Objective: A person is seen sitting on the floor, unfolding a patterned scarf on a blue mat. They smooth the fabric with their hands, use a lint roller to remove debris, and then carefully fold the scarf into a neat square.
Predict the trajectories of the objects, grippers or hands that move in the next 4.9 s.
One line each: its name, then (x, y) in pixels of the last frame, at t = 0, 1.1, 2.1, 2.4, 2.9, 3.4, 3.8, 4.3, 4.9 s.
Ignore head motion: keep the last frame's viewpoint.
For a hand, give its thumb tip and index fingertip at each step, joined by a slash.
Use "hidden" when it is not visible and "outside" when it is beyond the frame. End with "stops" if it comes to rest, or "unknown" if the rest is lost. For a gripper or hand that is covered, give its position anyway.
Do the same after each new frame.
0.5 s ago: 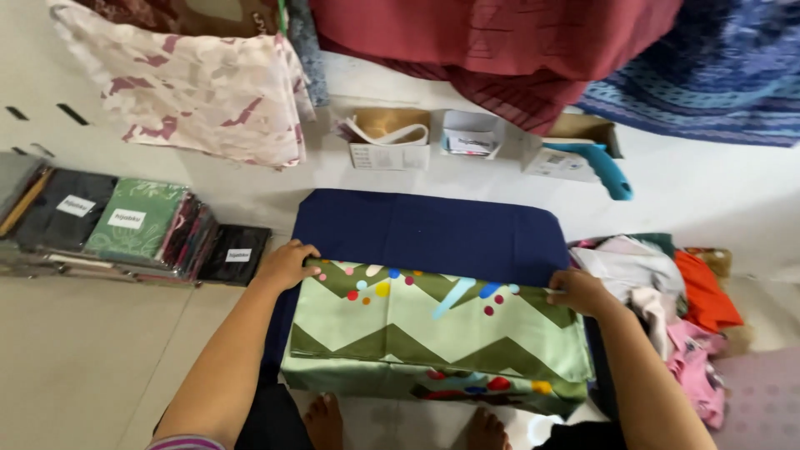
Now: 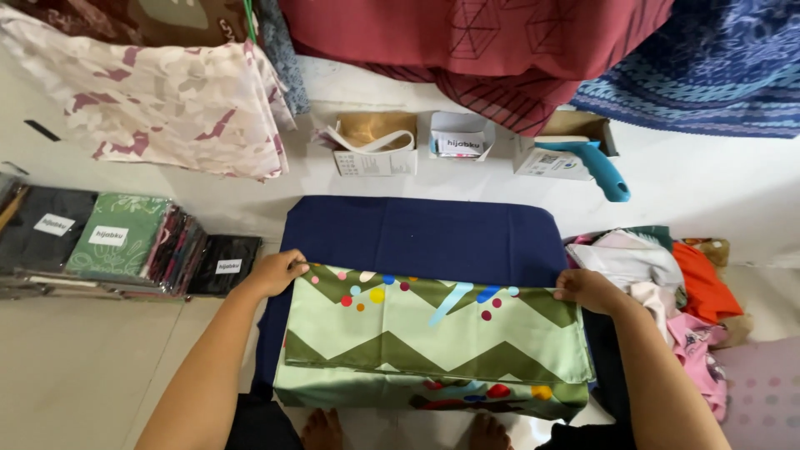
green patterned scarf: (431, 346) (445, 388) (424, 303) stops
left hand: (308, 267)/(305, 268) (253, 325)/(255, 324) (315, 210)/(311, 207) (317, 219)/(312, 193) (324, 268)/(322, 238) (315, 290)/(324, 278) (300, 280)/(306, 280) (320, 277)/(315, 272) (339, 237)/(324, 214)
right hand: (553, 295)/(557, 290) (665, 347)/(662, 338) (535, 225)/(545, 225) (534, 231)/(545, 213) (551, 304)/(540, 279) (548, 290)/(547, 291) (554, 298)/(556, 298) (533, 297)/(539, 284) (501, 248)/(513, 225)

